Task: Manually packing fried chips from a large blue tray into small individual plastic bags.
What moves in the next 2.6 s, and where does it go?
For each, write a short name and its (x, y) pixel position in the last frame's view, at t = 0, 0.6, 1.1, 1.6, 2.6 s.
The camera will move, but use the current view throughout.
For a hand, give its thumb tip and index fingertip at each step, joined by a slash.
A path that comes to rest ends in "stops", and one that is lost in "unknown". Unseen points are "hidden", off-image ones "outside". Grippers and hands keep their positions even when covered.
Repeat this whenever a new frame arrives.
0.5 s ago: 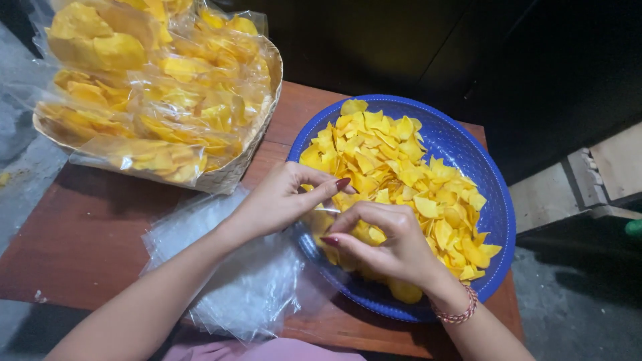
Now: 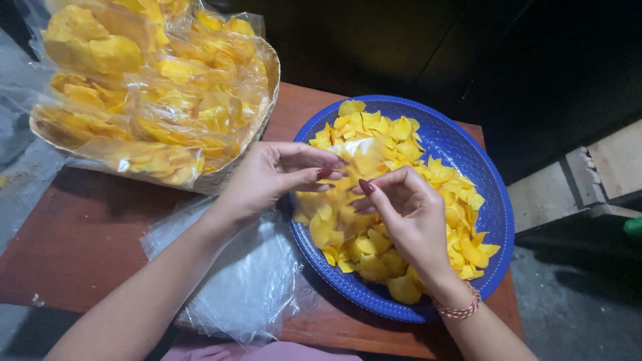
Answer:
small clear empty plastic bag: (339, 189) (339, 173) (344, 215) (336, 226) (320, 134)
left hand: (329, 176)/(337, 152) (310, 157)/(329, 112) (335, 194)/(377, 188) (312, 180)/(376, 187) (257, 105)/(300, 102)
right hand: (366, 187)/(367, 184) (384, 184)/(362, 179) (373, 222)/(341, 185) (365, 231)/(330, 209) (441, 137)/(413, 131)

